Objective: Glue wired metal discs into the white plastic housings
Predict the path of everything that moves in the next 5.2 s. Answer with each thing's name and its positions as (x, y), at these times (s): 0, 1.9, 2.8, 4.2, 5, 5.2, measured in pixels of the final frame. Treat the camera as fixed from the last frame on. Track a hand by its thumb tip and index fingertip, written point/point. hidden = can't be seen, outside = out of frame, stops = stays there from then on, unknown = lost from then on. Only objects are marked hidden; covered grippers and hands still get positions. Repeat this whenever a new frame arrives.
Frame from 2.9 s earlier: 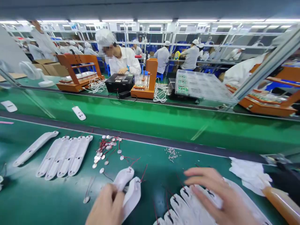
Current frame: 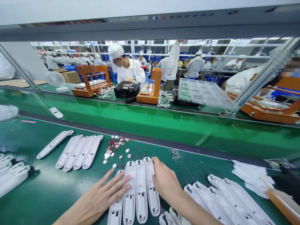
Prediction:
glue syringe with green cap: (286, 205) (286, 205) (286, 205) outside outside outside
white tissue: (252, 177) (252, 177) (252, 177) (252, 177) (261, 178) (258, 178)
white plastic housing: (116, 200) (143, 191) outside hidden hidden hidden
white plastic housing: (129, 193) (143, 175) (161, 207) hidden hidden hidden
white plastic housing: (141, 191) (141, 191) (157, 188) (159, 185) hidden hidden
white plastic housing: (152, 186) (174, 174) stops
white plastic housing: (246, 200) (223, 170) (227, 168) stops
white plastic housing: (232, 200) (217, 177) (230, 179) stops
left hand: (118, 198)/(132, 187) outside (170, 205)/(169, 178) outside (249, 169)/(246, 164) (237, 164)/(232, 160)
right hand: (159, 176)/(151, 165) (220, 178)/(216, 168) unknown

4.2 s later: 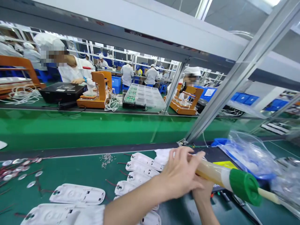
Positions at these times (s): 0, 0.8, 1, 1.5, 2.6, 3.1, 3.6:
glue syringe with green cap: (220, 176) (214, 171) (236, 179) (232, 166) (205, 155) (263, 169) (286, 180)
white tissue: (162, 156) (169, 159) (169, 159) (168, 160) (171, 159) stops
left hand: (194, 175)/(195, 153) (164, 154)/(163, 151) (158, 153)/(157, 150) (159, 152)/(156, 152) (166, 156)/(161, 154) (164, 161)/(164, 159) (167, 167)/(167, 162)
right hand: (194, 157)/(190, 155) (187, 159)/(190, 159) (197, 160)/(202, 164) (197, 150)/(199, 151) (182, 151)/(188, 159) (245, 154)/(251, 161) (248, 158)/(249, 162)

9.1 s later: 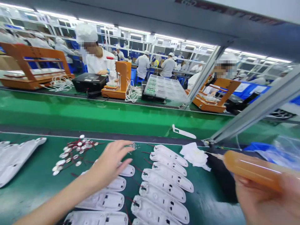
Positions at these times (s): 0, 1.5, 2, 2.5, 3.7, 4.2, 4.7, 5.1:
glue syringe with green cap: hidden (216, 158) (216, 159) (216, 157) (215, 153) (228, 163) (215, 165) (215, 166)
white plastic housing: (169, 164) (169, 164) (169, 164) (169, 164) (169, 164) (167, 163) (164, 160) (164, 161)
left hand: (129, 157)/(133, 148) (161, 155)/(165, 147) (161, 155)/(165, 147) (161, 154)/(165, 147) (161, 154)/(165, 147) (157, 160)/(159, 153) stops

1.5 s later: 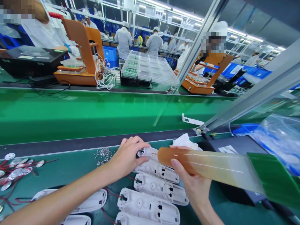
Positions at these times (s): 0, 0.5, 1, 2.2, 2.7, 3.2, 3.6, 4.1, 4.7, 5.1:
glue syringe with green cap: (223, 169) (222, 169) (222, 166) (219, 159) (244, 180) (225, 187) (224, 186) (222, 183) (219, 178) (222, 180)
white plastic housing: (157, 171) (157, 171) (157, 171) (157, 171) (154, 168) (150, 166) stops
left hand: (146, 159)/(150, 147) (147, 158)/(150, 148) (146, 158)/(150, 148) (146, 158)/(150, 147) (140, 169)/(143, 157) stops
right hand: (174, 155)/(178, 149) (173, 156)/(177, 148) (174, 156)/(178, 151) (180, 152)/(182, 149) (195, 167)/(198, 159) (169, 170)/(174, 160) (169, 169)/(175, 159) (170, 171)/(176, 162) (169, 167)/(175, 159) (170, 168)/(176, 159)

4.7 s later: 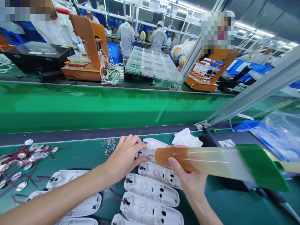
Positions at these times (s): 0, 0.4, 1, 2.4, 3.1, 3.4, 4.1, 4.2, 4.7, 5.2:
glue syringe with green cap: (217, 162) (219, 163) (217, 159) hidden (285, 189) (255, 190) (235, 184) (234, 184) (232, 180) (230, 177)
left hand: (145, 158)/(147, 149) (144, 158)/(147, 149) (144, 158)/(147, 149) outside (152, 210)/(149, 175) (152, 195)/(156, 169) (148, 169)/(154, 159) stops

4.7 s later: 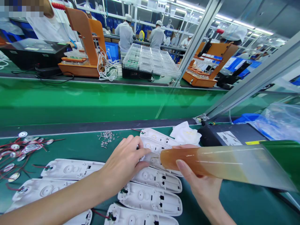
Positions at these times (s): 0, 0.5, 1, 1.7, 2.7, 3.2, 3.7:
glue syringe with green cap: (230, 164) (228, 161) (224, 159) (226, 157) (239, 191) hidden hidden
left hand: (145, 160)/(151, 152) (144, 159)/(151, 152) (145, 160)/(152, 153) (143, 160)/(151, 152) (136, 180)/(142, 165) stops
right hand: (178, 156)/(183, 148) (179, 158)/(182, 151) (177, 155)/(181, 147) (180, 154)/(183, 152) (197, 176)/(196, 159) unknown

